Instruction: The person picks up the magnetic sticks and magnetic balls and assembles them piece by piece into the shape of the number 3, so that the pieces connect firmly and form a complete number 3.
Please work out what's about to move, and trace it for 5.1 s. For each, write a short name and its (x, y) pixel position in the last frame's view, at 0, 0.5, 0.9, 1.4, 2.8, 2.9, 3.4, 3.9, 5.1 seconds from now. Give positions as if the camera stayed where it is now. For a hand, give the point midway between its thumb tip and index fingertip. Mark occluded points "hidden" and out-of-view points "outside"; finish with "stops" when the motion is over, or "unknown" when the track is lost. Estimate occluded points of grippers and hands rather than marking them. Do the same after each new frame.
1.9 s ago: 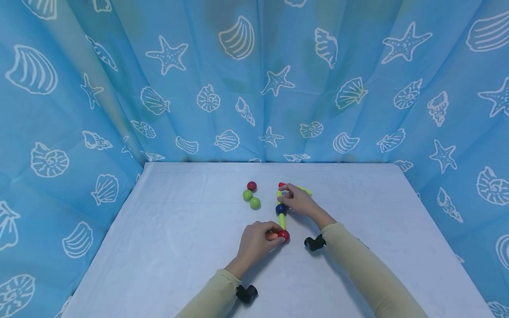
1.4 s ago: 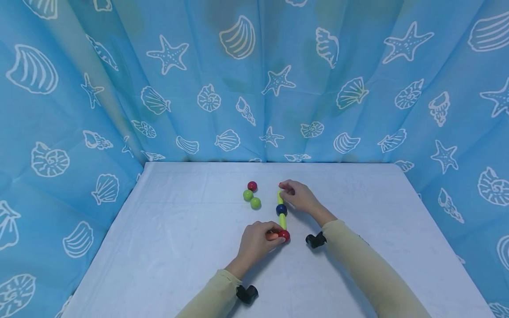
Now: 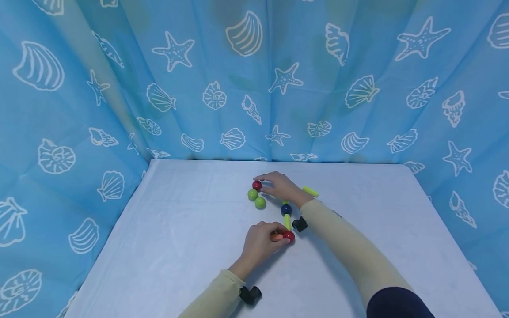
red magnetic ball: (257, 185) (261, 187) (269, 184) (281, 184) (287, 189) stops
right hand: (262, 184) (264, 186) (272, 182) (283, 182) (290, 187) (290, 186) (306, 184) (313, 191) (313, 196)

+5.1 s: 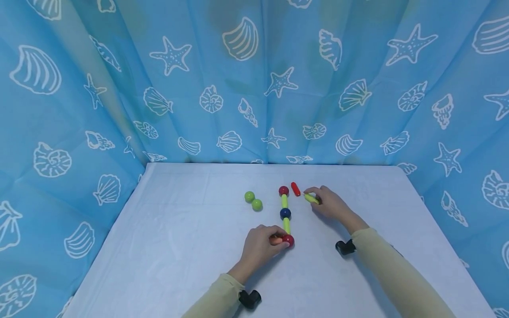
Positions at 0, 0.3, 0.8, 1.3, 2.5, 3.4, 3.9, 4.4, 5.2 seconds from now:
yellow-green magnetic stick: (312, 199) (310, 203) (309, 204) (298, 195) (272, 189) stops
left hand: (290, 236) (290, 236) (290, 236) (291, 236) (290, 235) (290, 236) (290, 236) (290, 236) (256, 211)
right hand: (309, 197) (313, 203) (312, 204) (302, 195) (276, 189) (282, 188) (286, 187) stops

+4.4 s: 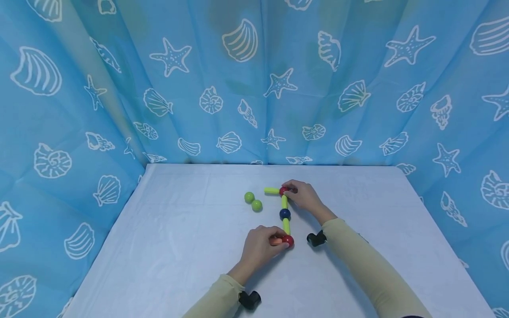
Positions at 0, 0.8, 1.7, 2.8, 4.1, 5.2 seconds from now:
green magnetic ball: (249, 198) (249, 198) (250, 197) (258, 192) stops
left hand: (289, 236) (256, 212) (255, 193) (262, 188) stops
right hand: (286, 188) (287, 189) (286, 189) (286, 189) (288, 188) (303, 195)

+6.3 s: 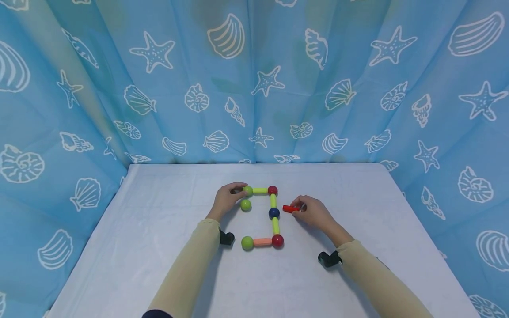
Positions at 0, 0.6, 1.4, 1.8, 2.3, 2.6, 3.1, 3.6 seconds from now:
red magnetic stick: (290, 208) (268, 204) (260, 214) stops
left hand: (252, 187) (252, 188) (252, 188) (251, 188) (251, 188) (251, 188) (247, 197) (249, 206)
right hand: (295, 208) (274, 205) (267, 212) (269, 211) (275, 211) stops

